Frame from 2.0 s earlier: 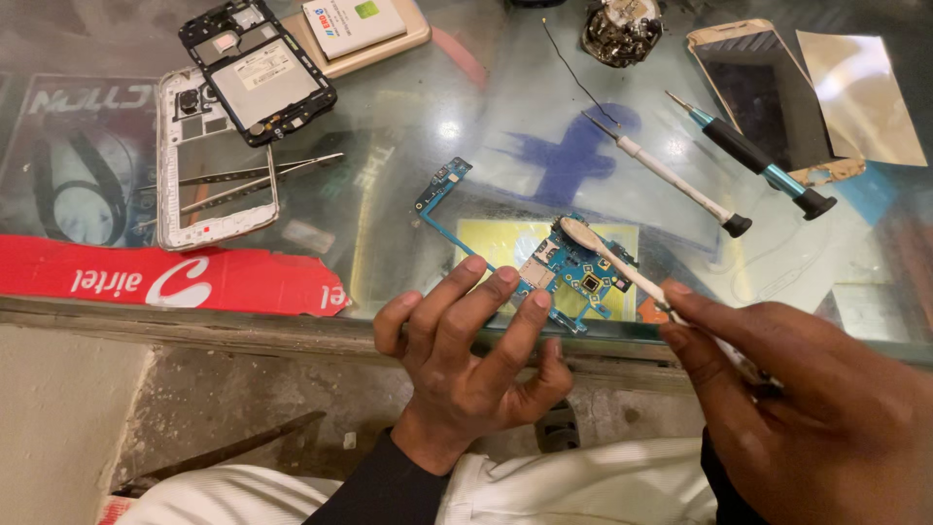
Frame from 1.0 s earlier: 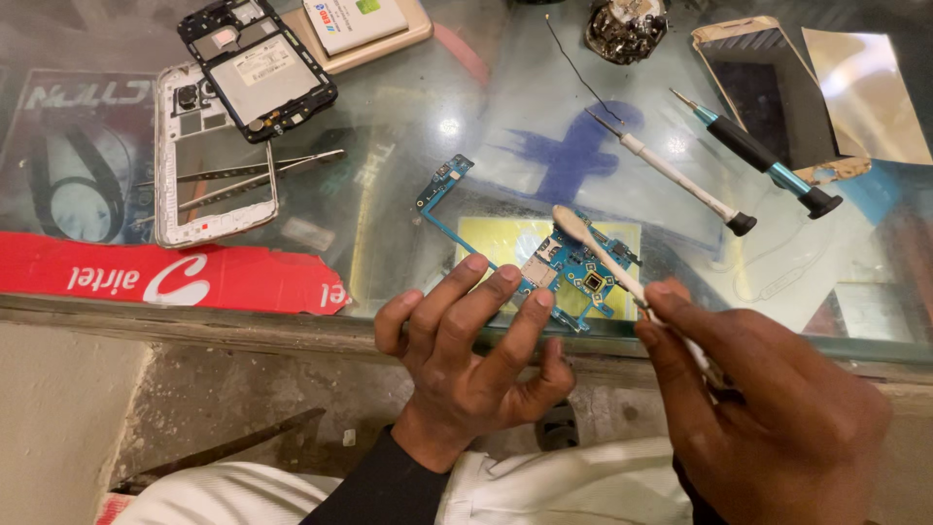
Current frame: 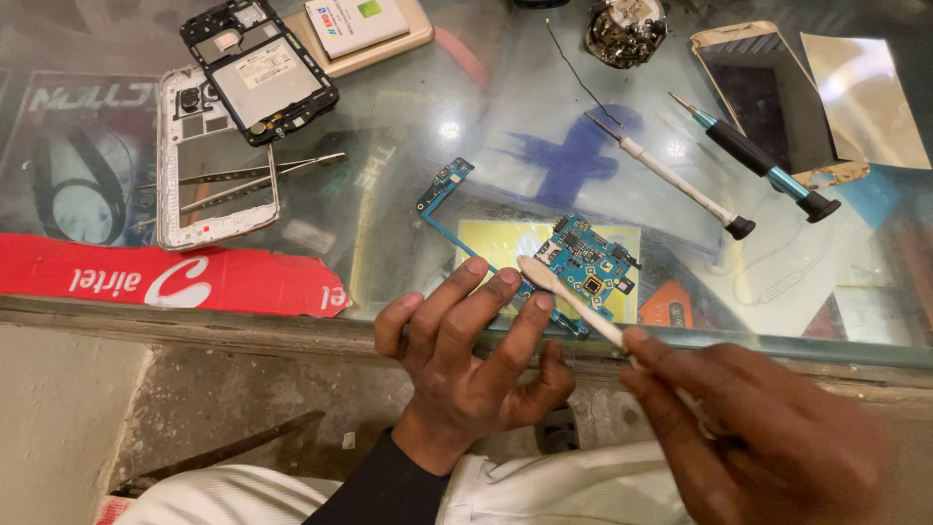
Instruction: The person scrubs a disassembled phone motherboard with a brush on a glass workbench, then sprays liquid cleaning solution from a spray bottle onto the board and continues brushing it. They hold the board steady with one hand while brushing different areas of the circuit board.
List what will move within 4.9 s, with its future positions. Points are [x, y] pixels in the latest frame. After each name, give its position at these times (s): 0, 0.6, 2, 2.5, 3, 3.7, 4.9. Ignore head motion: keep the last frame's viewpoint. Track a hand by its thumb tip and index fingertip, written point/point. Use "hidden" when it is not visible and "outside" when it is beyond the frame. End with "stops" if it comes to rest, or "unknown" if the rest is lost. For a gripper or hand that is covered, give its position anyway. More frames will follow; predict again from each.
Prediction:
white and blue toothbrush: [627, 347] [682, 314] [682, 398] [653, 378] [623, 372] [647, 353] [677, 315]
left hand: [549, 340]/[551, 302] [549, 341]/[546, 303] [551, 334]/[493, 319] [553, 335]/[495, 317] [554, 333]/[496, 315] [555, 336]/[523, 289] [552, 341]/[546, 294]
right hand: [634, 372]/[646, 324] [700, 339]/[702, 299] [683, 415]/[687, 357] [666, 410]/[668, 356] [645, 412]/[650, 359] [651, 376]/[662, 328] [693, 344]/[699, 304]

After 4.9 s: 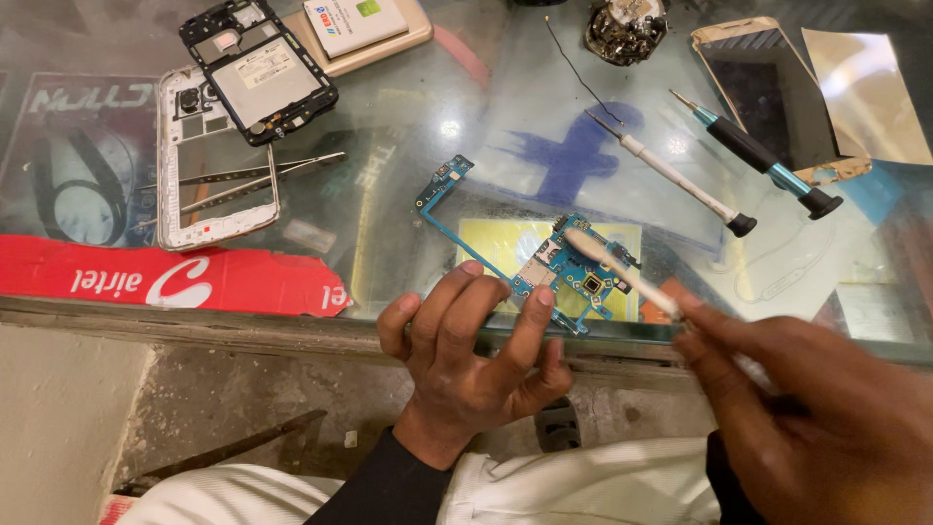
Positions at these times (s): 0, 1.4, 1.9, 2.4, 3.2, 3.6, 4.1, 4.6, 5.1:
blue phone motherboard: [570, 270] [537, 322] [533, 323] [519, 330] [522, 327] [523, 330] [525, 327] [552, 266] [554, 263]
white and blue toothbrush: [678, 312] [603, 311] [679, 278] [763, 318] [768, 354] [754, 353] [728, 320] [656, 328] [664, 331]
white screwdriver with black cap: [675, 174] [675, 174] [675, 174] [675, 174] [675, 174] [675, 174] [675, 174] [681, 166] [707, 136]
left hand: [553, 339]/[547, 292] [505, 377]/[520, 300] [514, 331]/[522, 305] [514, 342]/[538, 281] [590, 358]/[531, 281] [592, 352]/[529, 278] [592, 348]/[529, 275] [601, 349]/[525, 256] [565, 342]/[518, 273]
right hand: [695, 342]/[700, 301] [620, 340]/[616, 289] [681, 289]/[700, 248] [773, 348]/[783, 307] [764, 366]/[771, 316] [744, 382]/[744, 328] [738, 353]/[744, 311] [675, 370]/[680, 318] [696, 363]/[692, 318]

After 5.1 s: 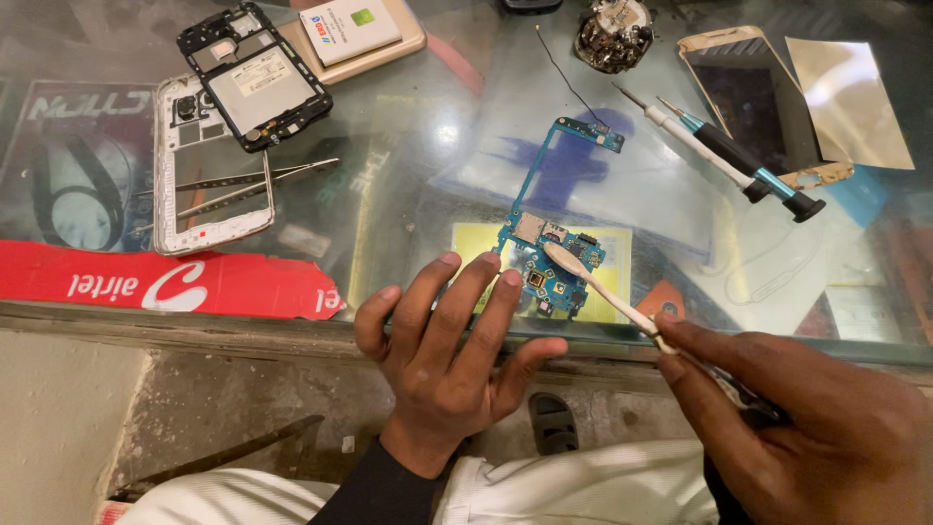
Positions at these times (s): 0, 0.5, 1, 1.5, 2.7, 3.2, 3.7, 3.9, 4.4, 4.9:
blue phone motherboard: [548, 267] [549, 268] [550, 264] [560, 275] [555, 262] [554, 262] [561, 262] [561, 262] [561, 262] [556, 191]
white and blue toothbrush: [656, 334] [671, 340] [576, 324] [627, 327] [687, 348] [681, 366] [687, 302] [692, 300] [718, 307] [805, 272]
left hand: [558, 345]/[512, 277] [559, 342]/[515, 278] [555, 343]/[514, 278] [558, 338]/[525, 285] [558, 345]/[524, 290] [556, 344]/[523, 292] outside outside [595, 344]/[570, 276] [460, 233]/[437, 175]
right hand: [687, 365]/[684, 321] [688, 370]/[684, 326] [590, 361]/[589, 311] [636, 359]/[641, 315] [694, 389]/[667, 351] [678, 404]/[665, 354] [706, 345]/[703, 297] [712, 342]/[707, 292] [732, 342]/[733, 296] [823, 321]/[828, 289]

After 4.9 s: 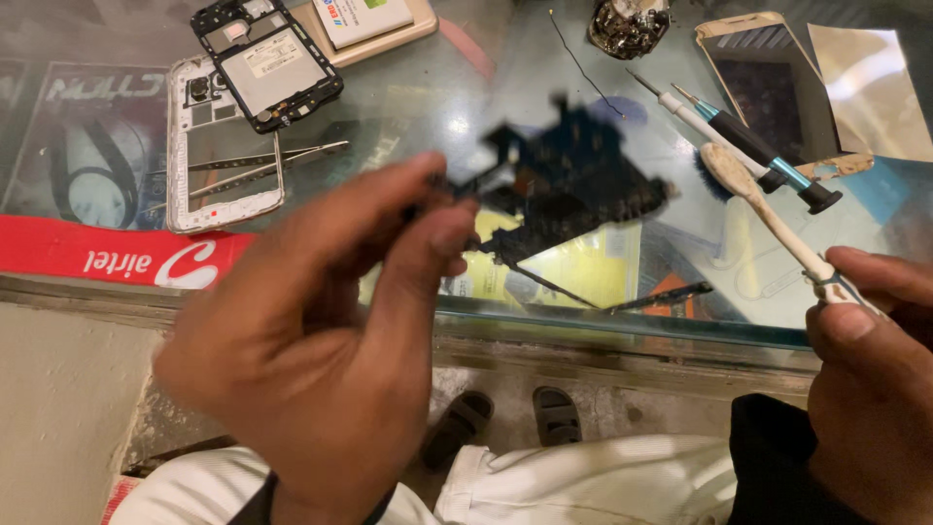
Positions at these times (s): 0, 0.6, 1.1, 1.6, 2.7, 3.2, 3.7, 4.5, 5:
blue phone motherboard: [566, 178] [551, 170] [547, 169] [547, 169] [551, 170] [563, 223] [569, 230] [567, 228] [561, 219]
white and blue toothbrush: [819, 268] [744, 269] [720, 244] [693, 231] [708, 210] [674, 251] [650, 252] [648, 298] [743, 235]
left hand: [467, 217]/[445, 157] [501, 222]/[485, 165] [466, 253]/[464, 226] [455, 232]/[451, 215] [546, 285]/[511, 206] [566, 333]/[513, 280] [574, 337]/[522, 279] [583, 345]/[517, 283] [587, 325]/[519, 273]
right hand: [836, 318]/[843, 287] [762, 309]/[772, 265] [718, 263]/[724, 221] [697, 239]/[698, 200] [724, 236]/[718, 194] [693, 281]/[690, 237] [684, 277]/[681, 238] [665, 313]/[662, 266] [744, 269]/[760, 235]

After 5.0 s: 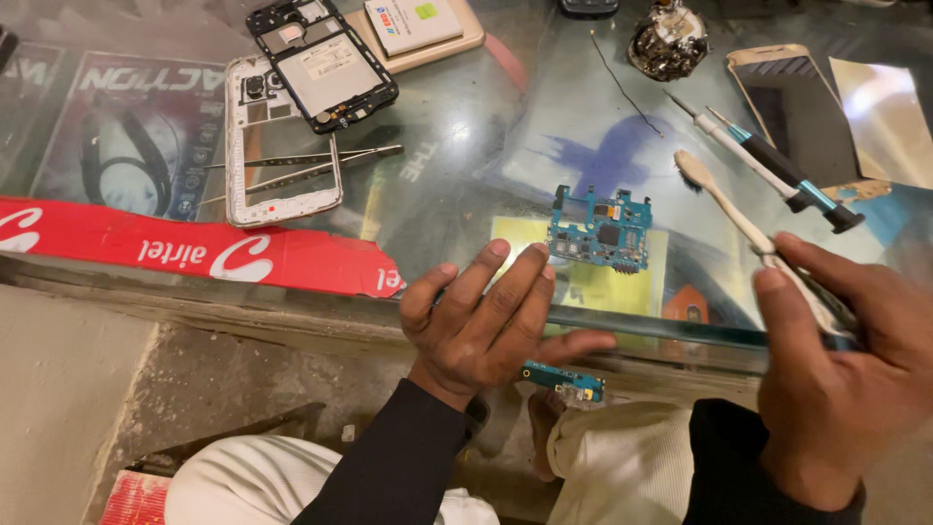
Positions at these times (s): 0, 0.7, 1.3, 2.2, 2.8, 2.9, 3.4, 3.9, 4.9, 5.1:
blue phone motherboard: [599, 229] [585, 211] stops
white and blue toothbrush: [767, 251] [727, 251] stops
clear plastic bottle: hidden outside [922, 409] [686, 387] [682, 373] [678, 378] [683, 374] [699, 374] [793, 361] [797, 361]
white spray cap with dip tube: hidden hidden hidden [668, 249] [648, 223] [627, 223] [635, 216] [659, 196] [298, 113] [285, 121]
left hand: [607, 332]/[544, 279] [599, 325]/[536, 239] [476, 343]/[482, 256] [658, 241]/[676, 174] [667, 259]/[627, 155] [680, 265]/[622, 155] [697, 265]/[629, 139] [694, 229]/[662, 116] [272, 72]/[286, 75] [265, 93]/[271, 85]
right hand: [760, 284]/[776, 252] [931, 246]/outside [763, 439]/[919, 345] [640, 469]/[722, 323] [637, 447]/[739, 321] [631, 448]/[734, 318] [635, 448]/[736, 317] [647, 445]/[753, 313] [712, 439]/[794, 331] [712, 441]/[787, 340]

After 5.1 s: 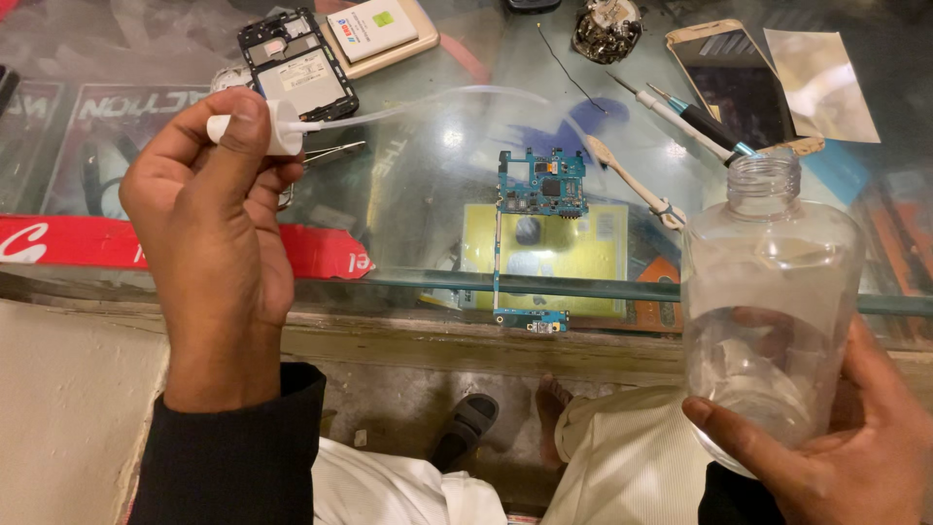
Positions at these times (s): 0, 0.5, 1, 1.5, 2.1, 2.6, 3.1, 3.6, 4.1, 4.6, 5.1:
clear plastic bottle: [768, 321] [761, 319] [755, 319] [756, 319] [758, 318] [756, 318] [731, 319] [717, 323] [659, 377] [668, 374] [669, 370]
white spray cap with dip tube: [262, 130] [226, 165] [199, 224] [150, 265] [132, 298] [180, 292] [153, 255] [165, 240] [459, 246] [406, 269] [359, 261]
left hand: [241, 104]/[248, 98] [213, 146]/[189, 126] [189, 210]/[158, 200] [156, 264]/[128, 247] [139, 316]/[102, 290] [185, 309]/[130, 289] [154, 301]/[122, 248] [150, 298]/[139, 230] [483, 276]/[442, 161] [470, 296]/[399, 190] [387, 253]/[330, 203]
right hand: [694, 404]/[759, 303] [688, 401]/[760, 295] [688, 399]/[754, 295] [688, 400]/[756, 294] [688, 398]/[762, 291] [686, 398]/[761, 291] [677, 409]/[732, 299] [671, 409]/[719, 318] [649, 440]/[726, 324] [654, 435]/[744, 329] [646, 432]/[739, 323]

